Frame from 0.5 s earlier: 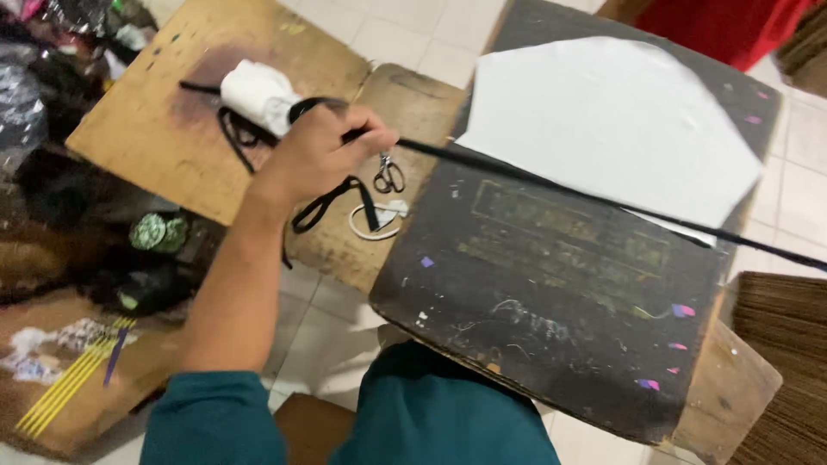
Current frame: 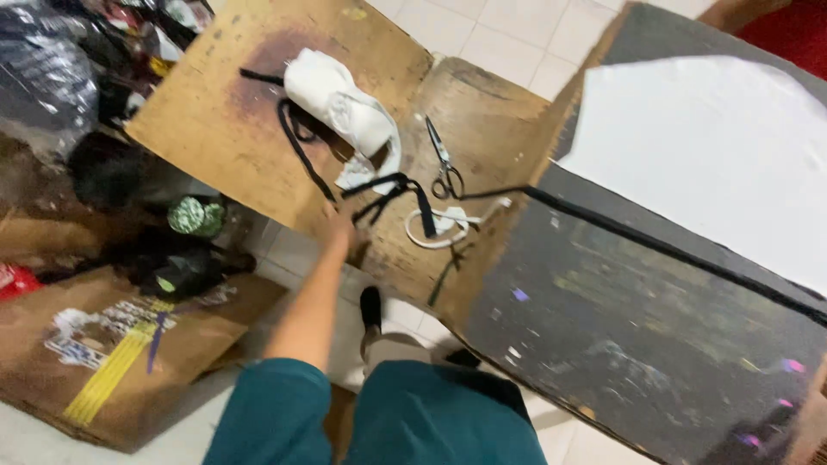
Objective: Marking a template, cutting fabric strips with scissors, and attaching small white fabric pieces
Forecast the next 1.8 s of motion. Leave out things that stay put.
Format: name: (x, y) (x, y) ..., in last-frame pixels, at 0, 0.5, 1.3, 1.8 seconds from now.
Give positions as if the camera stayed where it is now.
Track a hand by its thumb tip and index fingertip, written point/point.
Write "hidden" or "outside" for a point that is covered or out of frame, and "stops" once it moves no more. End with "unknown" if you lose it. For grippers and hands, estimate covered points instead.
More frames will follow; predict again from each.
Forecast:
black fabric strip: (362, 191) (291, 171) (261, 133) (315, 184)
left hand: (362, 231)/(352, 204) (300, 169)/(300, 162) (268, 125)/(253, 120) (288, 156)/(286, 148)

